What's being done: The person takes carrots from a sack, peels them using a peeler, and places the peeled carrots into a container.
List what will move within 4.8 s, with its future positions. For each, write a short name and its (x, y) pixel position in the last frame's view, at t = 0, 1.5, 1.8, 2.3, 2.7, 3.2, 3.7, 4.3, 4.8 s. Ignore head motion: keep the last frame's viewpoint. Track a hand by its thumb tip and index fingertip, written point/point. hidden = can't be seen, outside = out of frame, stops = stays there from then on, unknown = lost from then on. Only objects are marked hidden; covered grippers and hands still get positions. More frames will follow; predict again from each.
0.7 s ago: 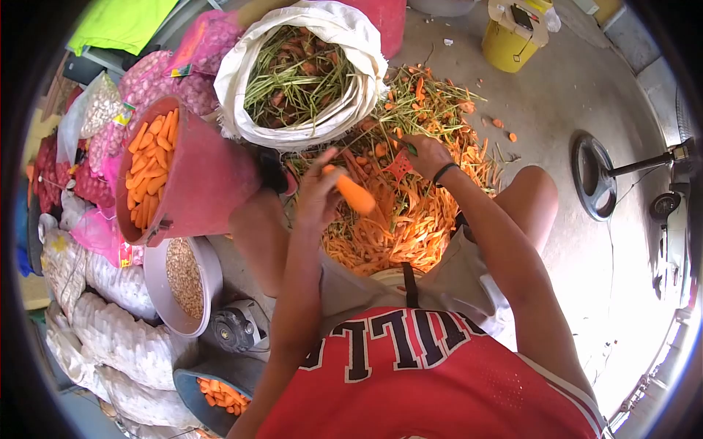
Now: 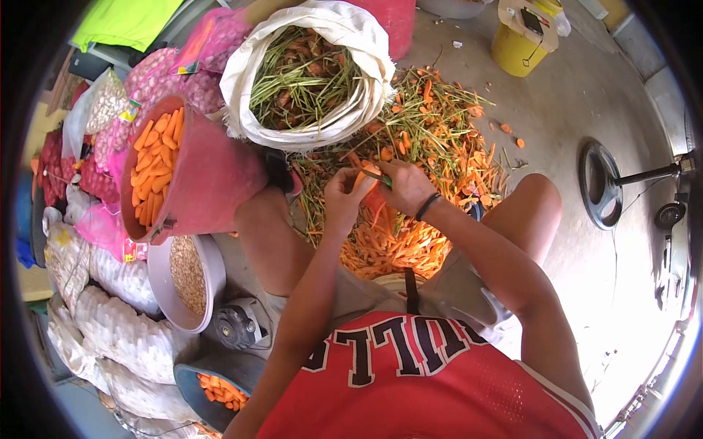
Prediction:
long carrot: hidden hidden (278, 98) (271, 63) (375, 135) (373, 159) (338, 177) (367, 183) (351, 196)
orange-red peeler: (376, 200) (400, 209) (403, 208) (386, 205) (398, 157) (401, 194) (399, 202) (381, 207) (384, 207)
small green-handled knife: (377, 177) (384, 190) (391, 187) (387, 178) (426, 143) (415, 163) (410, 171) (383, 180) (404, 169)
left hand: (370, 175)/(365, 173) (289, 101)/(286, 92) (285, 103)/(279, 93) (239, 58)/(240, 51) (345, 148)/(345, 135) (345, 164)/(345, 153) (324, 155)/(332, 147) (375, 187)/(369, 186) (341, 176)/(346, 162)
right hand: (382, 184)/(378, 164) (394, 197)/(392, 191) (396, 191)/(401, 186) (388, 185)/(386, 177) (415, 143)/(414, 139) (411, 174)/(415, 180) (407, 178)/(410, 171) (386, 189)/(386, 172) (390, 199)/(396, 169)

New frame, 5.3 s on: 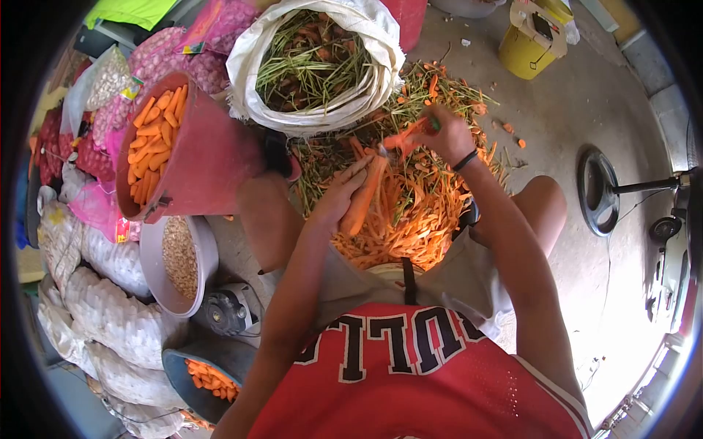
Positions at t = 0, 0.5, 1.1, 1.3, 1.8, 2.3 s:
orange-red peeler: (401, 140) (401, 147) (407, 135) (379, 189) (382, 181) (377, 197)
small green-handled knife: (432, 121) (429, 127) (440, 117) (400, 168) (407, 159) (397, 173)
left hand: (362, 171)/(367, 156) (366, 170)/(370, 157) (365, 173)/(371, 161) (355, 157)/(361, 148) stops
right hand: (409, 143)/(421, 117) (405, 148)/(418, 121) (410, 136)/(427, 110) (381, 190)/(387, 155) (384, 181)/(393, 148) (379, 192)/(386, 153)

